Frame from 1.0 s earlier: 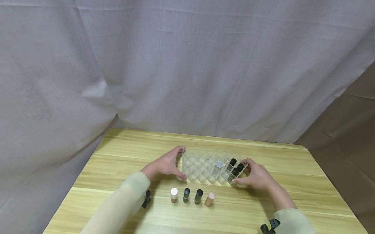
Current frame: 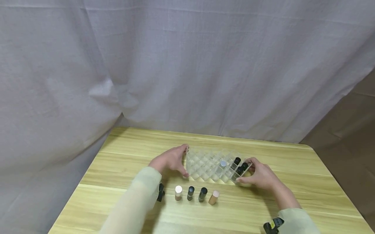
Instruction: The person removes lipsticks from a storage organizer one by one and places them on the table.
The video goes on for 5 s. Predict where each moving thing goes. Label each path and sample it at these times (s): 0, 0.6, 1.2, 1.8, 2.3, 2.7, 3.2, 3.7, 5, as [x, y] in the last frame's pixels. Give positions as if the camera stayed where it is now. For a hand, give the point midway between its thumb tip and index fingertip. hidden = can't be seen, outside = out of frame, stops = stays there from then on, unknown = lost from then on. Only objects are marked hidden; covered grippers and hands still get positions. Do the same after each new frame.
right hand: [247, 170] [246, 170] [246, 170] [246, 170] [246, 170] [246, 170] [246, 170] [246, 170] [248, 162]

